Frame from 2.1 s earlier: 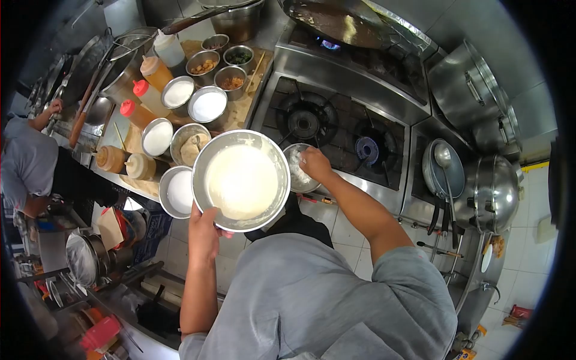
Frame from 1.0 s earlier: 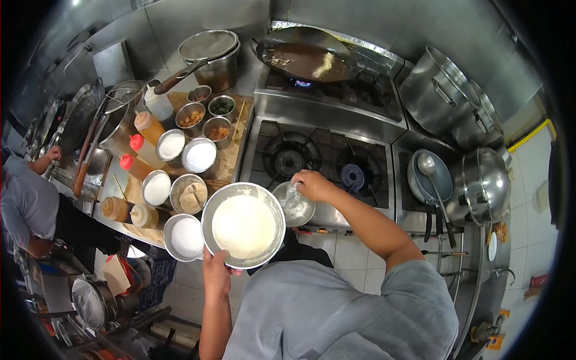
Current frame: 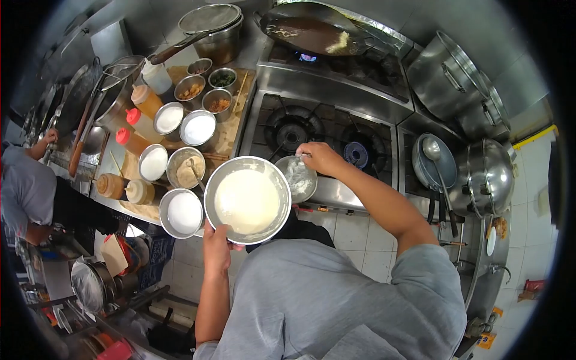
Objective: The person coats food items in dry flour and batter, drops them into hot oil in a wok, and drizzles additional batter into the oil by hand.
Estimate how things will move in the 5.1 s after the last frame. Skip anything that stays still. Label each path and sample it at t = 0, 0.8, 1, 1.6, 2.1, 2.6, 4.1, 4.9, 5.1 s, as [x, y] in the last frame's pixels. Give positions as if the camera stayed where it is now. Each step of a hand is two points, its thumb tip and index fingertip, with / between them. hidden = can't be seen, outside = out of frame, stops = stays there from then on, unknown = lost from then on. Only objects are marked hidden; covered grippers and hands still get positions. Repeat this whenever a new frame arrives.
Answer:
large metal bowl of batter: [248, 200] [272, 176] [271, 176] [269, 172] [274, 161] [285, 105] [256, 36] [249, 86] [248, 95]
long coated shrimp: [300, 167] [263, 169] [268, 179] [262, 167] [275, 163] [297, 63] outside [301, 17] [307, 22]
left hand: [226, 225]/[224, 209] [247, 195]/[247, 179] [244, 195]/[244, 179] [243, 191]/[240, 173] [248, 180]/[245, 163] [257, 120]/[258, 114] [238, 48]/[236, 47] [233, 99]/[229, 97] [232, 108]/[228, 105]
right hand: [302, 158]/[300, 154] [283, 168]/[277, 163] [283, 190]/[278, 188] [280, 149]/[273, 144] [277, 150]/[273, 148] [299, 42]/[293, 42] outside [310, 9]/[309, 9] [321, 17]/[319, 16]

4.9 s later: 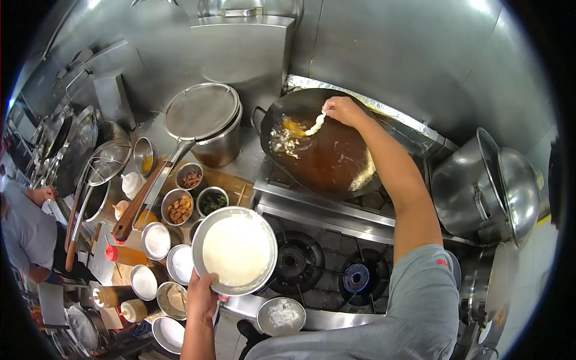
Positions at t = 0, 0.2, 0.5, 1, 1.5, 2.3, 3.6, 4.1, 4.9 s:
large metal bowl of batter: [235, 250] [233, 262] [233, 271] [235, 282] [212, 321] [202, 343] [191, 354] [198, 345] [217, 337]
long coated shrimp: [313, 128] [320, 136] [327, 143] [337, 150] stops
wooden chopstick: [241, 195] [241, 195] [241, 195] [241, 195] [241, 195] [241, 195] [241, 195] [280, 180] [361, 149]
left hand: [213, 276]/[212, 261] [212, 287]/[211, 272] [214, 295]/[212, 280] [214, 307]/[211, 290] [191, 339]/[190, 324] outside/[183, 348] outside outside/[183, 354] outside/[199, 345]
right hand: [327, 111]/[325, 110] [340, 123]/[338, 121] [354, 137]/[353, 135] [393, 201]/[392, 196] [327, 327]/[326, 322] [291, 311]/[292, 309] [230, 243]/[227, 236] [258, 265]/[257, 260] [375, 147]/[381, 146]

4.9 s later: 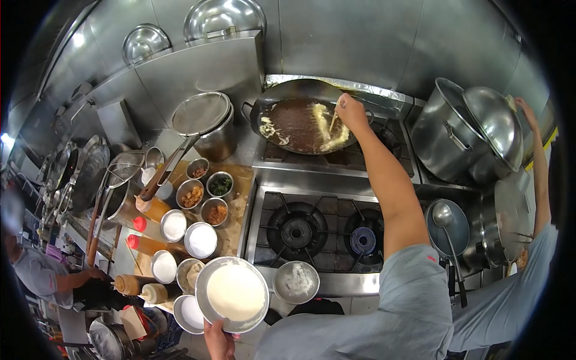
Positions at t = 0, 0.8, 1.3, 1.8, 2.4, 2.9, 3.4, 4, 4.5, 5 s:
large metal bowl of batter: [232, 294] [230, 290] [224, 297] [221, 307] [224, 305] [227, 307] [231, 307] [231, 309] [232, 309] [235, 305]
long coated shrimp: [321, 122] [323, 119] [331, 130] stops
long coated shrimp: hidden hidden hidden hidden hidden hidden [300, 278] [299, 280] [293, 278] [286, 276]
wooden chopstick: [334, 118] [337, 108] [241, 179] [239, 198] stops
left hand: [222, 320]/[216, 306] [221, 317]/[216, 303] [215, 323]/[210, 311] [210, 330]/[206, 319] [210, 326]/[208, 315] [213, 327]/[212, 316] [216, 328]/[215, 317] [217, 329]/[217, 317] [217, 330]/[215, 318] [219, 327]/[217, 313]
right hand: [337, 106]/[342, 105] [342, 96]/[347, 94] [238, 204]/[232, 199] [246, 222]/[246, 216] [301, 287]/[301, 285] [305, 289]/[299, 283] [305, 279]/[311, 277] [306, 282]/[308, 276] [288, 284]/[287, 281] [288, 283]/[286, 273]

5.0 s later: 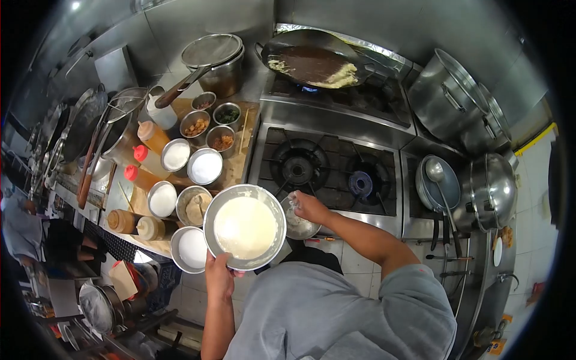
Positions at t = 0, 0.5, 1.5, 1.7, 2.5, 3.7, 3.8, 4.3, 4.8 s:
large metal bowl of batter: [245, 227] [249, 220] [241, 214] [241, 216] [254, 213] [257, 211] [255, 211] [255, 212] [259, 208]
long coated shrimp: [293, 203] [302, 203] [285, 210] [285, 210] [309, 186] [259, 207] [256, 208] [258, 212] [247, 203]
left hand: [227, 254]/[224, 238] [231, 245]/[228, 231] [223, 238]/[222, 226] [225, 239]/[224, 229] [234, 237]/[233, 226] [237, 233]/[235, 219] [236, 233]/[235, 219] [233, 235]/[233, 220] [236, 230]/[238, 215]
right hand: [295, 210]/[293, 200] [303, 207]/[305, 200] [292, 216]/[291, 204] [291, 215]/[288, 206] [318, 186]/[306, 171] [282, 208]/[278, 206] [278, 209]/[273, 206] [266, 204]/[260, 200] [254, 179]/[246, 172]

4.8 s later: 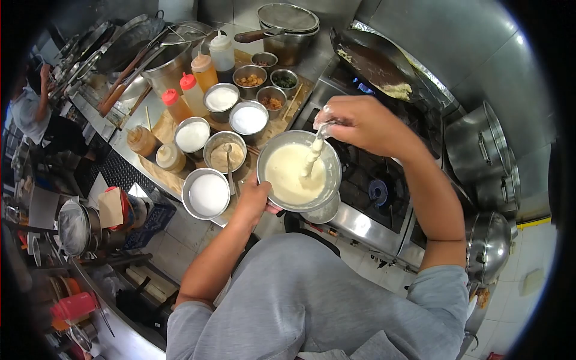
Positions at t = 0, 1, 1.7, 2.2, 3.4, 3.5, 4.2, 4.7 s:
large metal bowl of batter: [299, 171] [338, 88] [345, 48] [335, 46] [311, 95] [312, 95] [290, 120] [238, 160]
long coated shrimp: [313, 153] [374, 43] [382, 15] [379, 5] [379, 60] [380, 61] stops
left hand: [269, 185]/[274, 171] [311, 95]/[311, 89] [326, 54]/[323, 51] [317, 53]/[314, 50] [300, 105]/[294, 100] [301, 105]/[296, 101] [270, 132]/[266, 126] [208, 177]/[210, 163]
right hand: [332, 132]/[324, 124] [381, 29]/[373, 24] [390, 1]/outside outside [396, 64]/[394, 62] [398, 66]/[396, 64] [384, 95]/[381, 86] [290, 118]/[288, 115]

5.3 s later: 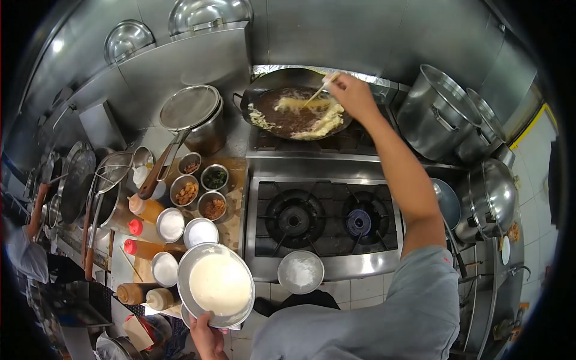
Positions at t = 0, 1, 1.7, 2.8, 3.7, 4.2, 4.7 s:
large metal bowl of batter: [216, 285] [238, 266] [239, 258] [240, 256] [224, 264] [242, 239] [280, 117]
long coated shrimp: [301, 104] [308, 100] [308, 98] [295, 95] [297, 93] [297, 93] hidden
wooden chopstick: [318, 93] [328, 95] [328, 93] [312, 86] [236, 203] hidden hidden
left hand: [208, 313]/[202, 301] [230, 296]/[225, 283] [231, 288]/[225, 275] [231, 284]/[222, 271] [217, 294]/[210, 281] [225, 266]/[222, 252] [256, 139]/[253, 126]
right hand: [327, 85]/[328, 81] [332, 85]/[332, 84] [331, 82]/[331, 81] [315, 75]/[317, 75] [243, 233]/[238, 227] [259, 196]/[249, 179] [278, 144]/[264, 123]

